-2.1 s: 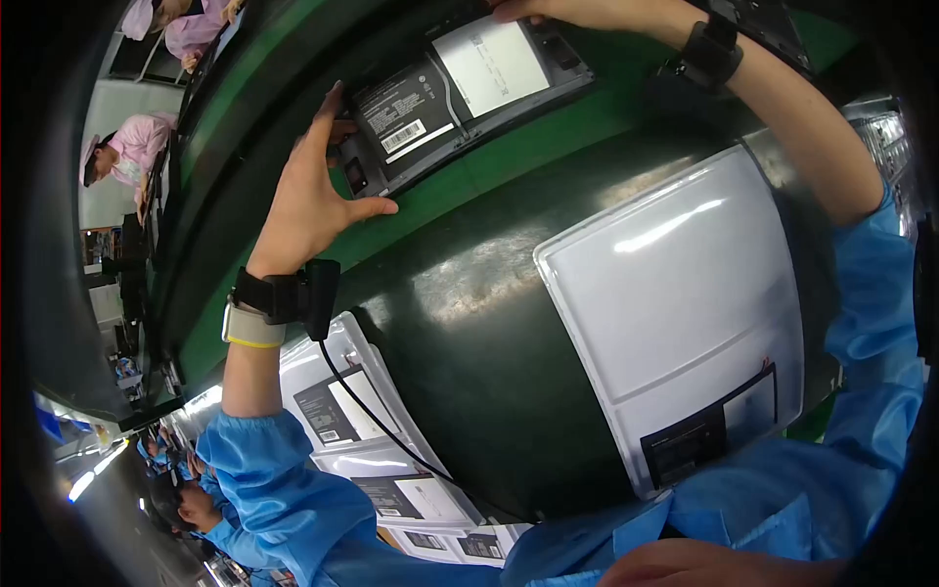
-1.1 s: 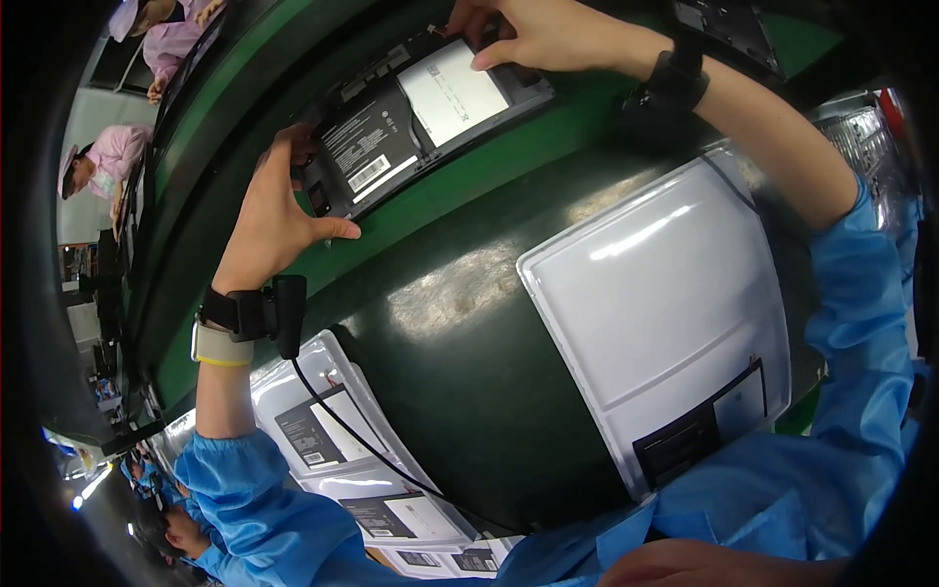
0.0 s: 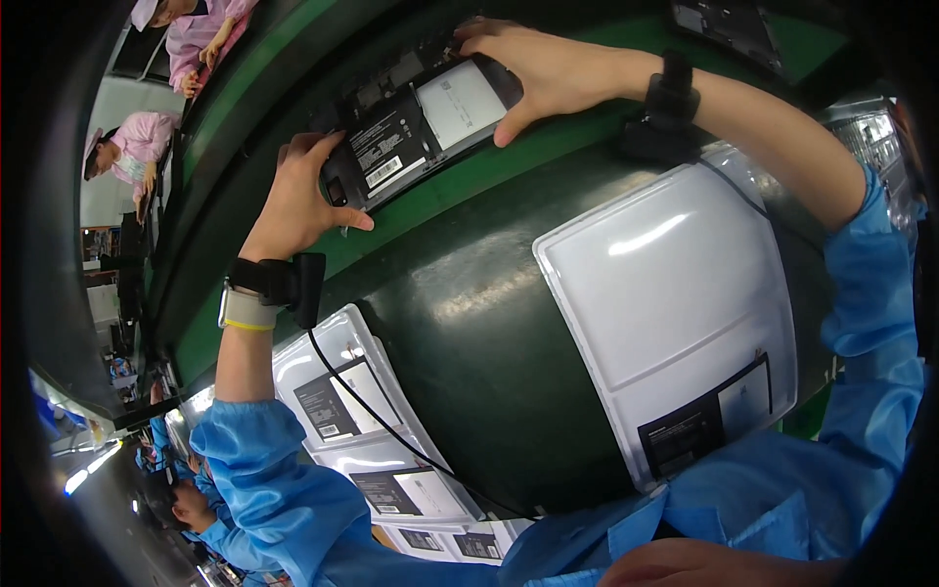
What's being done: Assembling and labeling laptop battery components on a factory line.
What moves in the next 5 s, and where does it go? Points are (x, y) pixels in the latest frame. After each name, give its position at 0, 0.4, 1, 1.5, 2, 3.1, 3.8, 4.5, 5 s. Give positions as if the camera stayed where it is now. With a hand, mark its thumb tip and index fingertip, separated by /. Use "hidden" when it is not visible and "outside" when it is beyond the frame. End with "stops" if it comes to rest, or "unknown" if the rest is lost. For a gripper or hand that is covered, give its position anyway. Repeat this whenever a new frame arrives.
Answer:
black laptop chassis: (415, 120) (414, 156) stops
labeled black and silver battery: (423, 128) (429, 164) stops
labeled black and silver battery: (709, 417) (709, 417) (709, 417) (709, 417) (709, 417) (771, 347) (771, 297) (767, 319) (742, 311)
tan adhesive backing strips: hidden hidden hidden hidden hidden (834, 294) (835, 314) (803, 330) (782, 310)
left hand: (361, 223)/(340, 129) (445, 164)/(381, 106) (418, 172)/(351, 128) (421, 166)/(328, 128) (702, 342)/(680, 300) (789, 336)/(778, 305) (784, 299)/(766, 246) (804, 333)/(760, 219) (748, 308)/(738, 196)
right hand: (497, 137)/(452, 49) (458, 156)/(428, 78) (465, 158)/(431, 88) (477, 138)/(455, 83) (833, 346)/(826, 308) (840, 304)/(837, 274) (825, 340)/(832, 312) (816, 340)/(822, 326) (806, 325)/(809, 304)

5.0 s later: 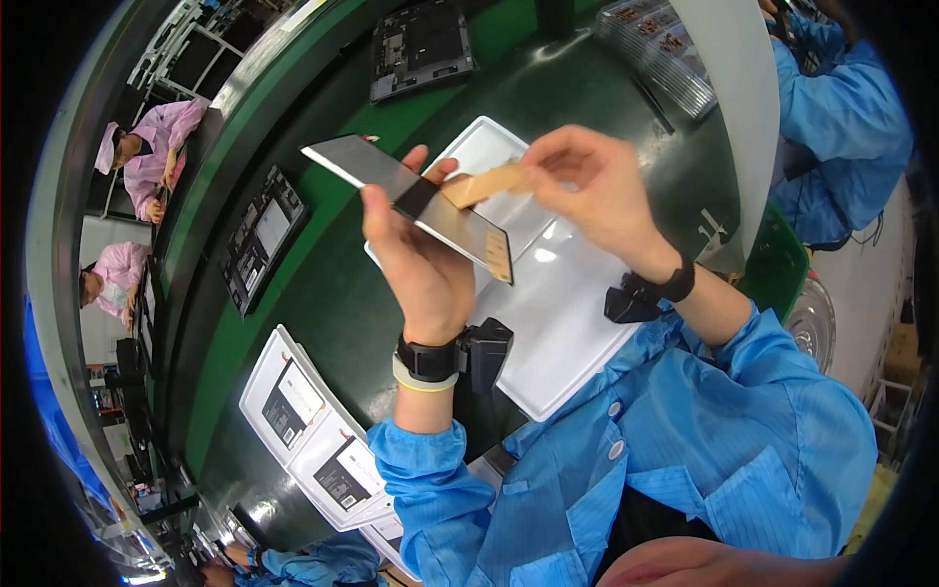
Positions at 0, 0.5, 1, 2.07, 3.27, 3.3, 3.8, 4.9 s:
labeled black and silver battery: (417, 201) (411, 212) (334, 232) (371, 74) outside outside outside (377, 62)
black laptop chassis: (420, 50) (420, 50) (420, 50) hidden (355, 81) (374, 78) (348, 129) (364, 105)
tan adhesive backing strips: (484, 186) (492, 216) (734, 207) hidden hidden hidden hidden hidden
left hand: (352, 190)/(400, 148) (355, 203)/(389, 162) (248, 245)/(357, 139) (403, 124)/(323, 35) (379, 121)/(320, 126) (378, 116)/(325, 124) (300, 183)/(286, 176) (367, 121)/(361, 129)
right hand: (526, 183)/(519, 168) (523, 258)/(513, 247) (760, 227)/(761, 212) (380, 12)/(389, 4) outside outside outside (404, 11)/(400, 8)

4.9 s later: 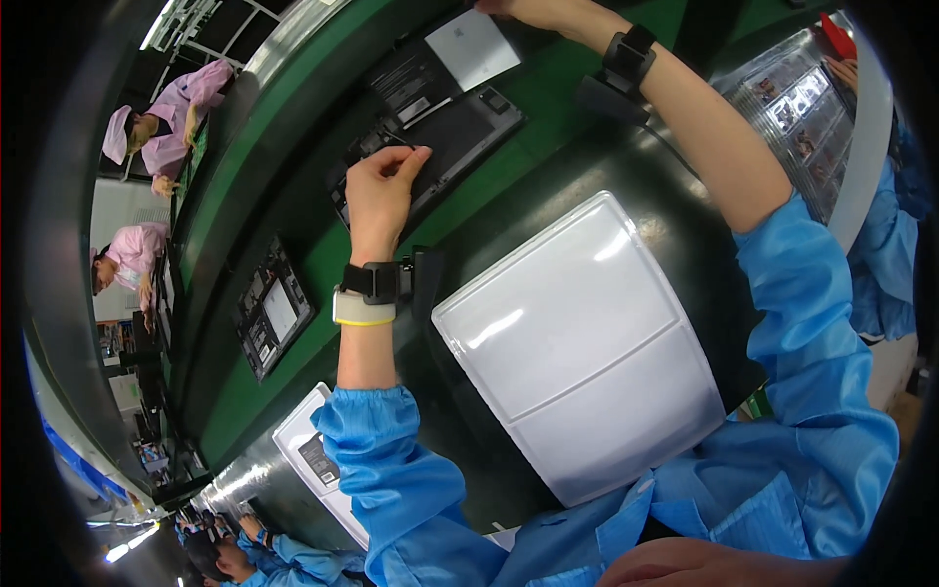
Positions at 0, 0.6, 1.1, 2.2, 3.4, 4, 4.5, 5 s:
labeled black and silver battery: (443, 69) (422, 150) (405, 170) (405, 182) stops
black laptop chassis: (440, 150) (440, 150) (410, 167) (404, 176) (389, 172) stops
white plastic tray: (580, 349) (580, 349) (580, 349) (580, 349) (580, 349) (580, 349) (580, 349) (620, 349)
left hand: (427, 152)/(418, 156) (391, 171)/(371, 159) (384, 253)/(337, 176) (380, 261)/(346, 186) (433, 210)/(381, 168) (403, 223)/(348, 195) (391, 210)/(336, 193) (592, 433)/(544, 400)
right hand: (485, 5)/outside (446, 78)/(447, 70) (432, 97)/(435, 89) (476, 169)/(427, 98) (445, 203)/(400, 155) (456, 181)/(417, 136) (504, 129)/(465, 87) (706, 342)/(717, 293)

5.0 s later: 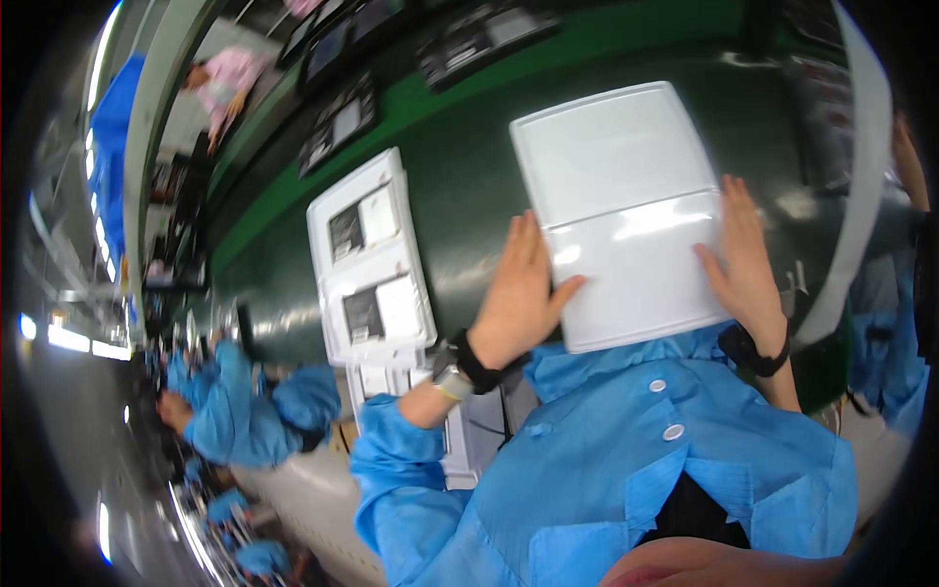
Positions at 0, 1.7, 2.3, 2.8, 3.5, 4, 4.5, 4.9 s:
white plastic tray: (628, 217) (483, 428) (500, 412) (494, 408) (502, 407) stops
left hand: (576, 280)/(545, 220) (487, 462)/(469, 463) (521, 429)/(497, 431) (507, 420)/(484, 425) (505, 439)/(493, 423) (406, 521)/(408, 522) (414, 540)/(408, 546) (406, 541)/(412, 541)
right hand: (709, 246)/(725, 190) (510, 329)/(478, 314) (533, 335)/(512, 316) (540, 332)/(523, 312) (557, 328)/(530, 310) (547, 338)/(516, 321) (540, 343)/(518, 329) (542, 344)/(521, 327)

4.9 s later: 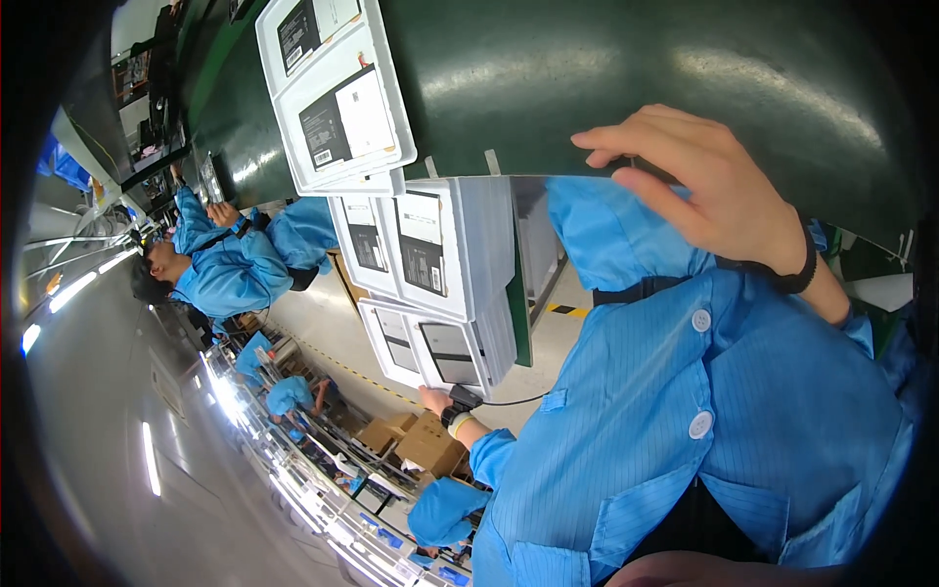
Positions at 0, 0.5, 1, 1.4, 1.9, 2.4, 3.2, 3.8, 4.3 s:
white tray with two batteries: (423, 349) (350, 342) outside (699, 15) (695, 39) stops
left hand: (415, 382)/(421, 379) (346, 379)/(357, 358) outside outside unknown
right hand: (623, 176)/(592, 142) (625, 174)/(590, 142) (835, 116)/(828, 20) unknown

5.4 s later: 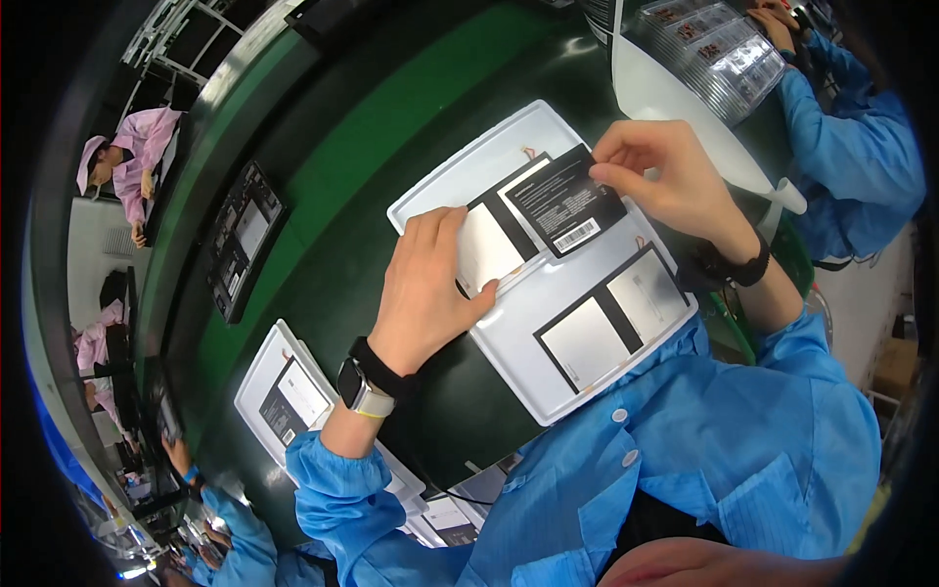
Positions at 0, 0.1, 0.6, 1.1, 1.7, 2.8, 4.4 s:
long strip of black labels: (668, 95) (668, 95) (668, 95) (668, 95) (668, 95) (668, 95) (590, 12)
black barcode label: (565, 201) (567, 190) (504, 226) (507, 228) (506, 228) (499, 230) (503, 220)
left hand: (483, 276)/(463, 212) (496, 275)/(476, 209) (476, 289)/(468, 246) (469, 291)/(465, 250) (467, 291)/(464, 252) (470, 303)/(502, 271) (463, 307)/(496, 267)
right hand: (598, 172)/(602, 171) (598, 163)/(602, 163) (515, 191)/(529, 192) (521, 197)/(532, 198) (521, 196)/(529, 198) (513, 199)/(527, 194) (619, 93)/(627, 91)

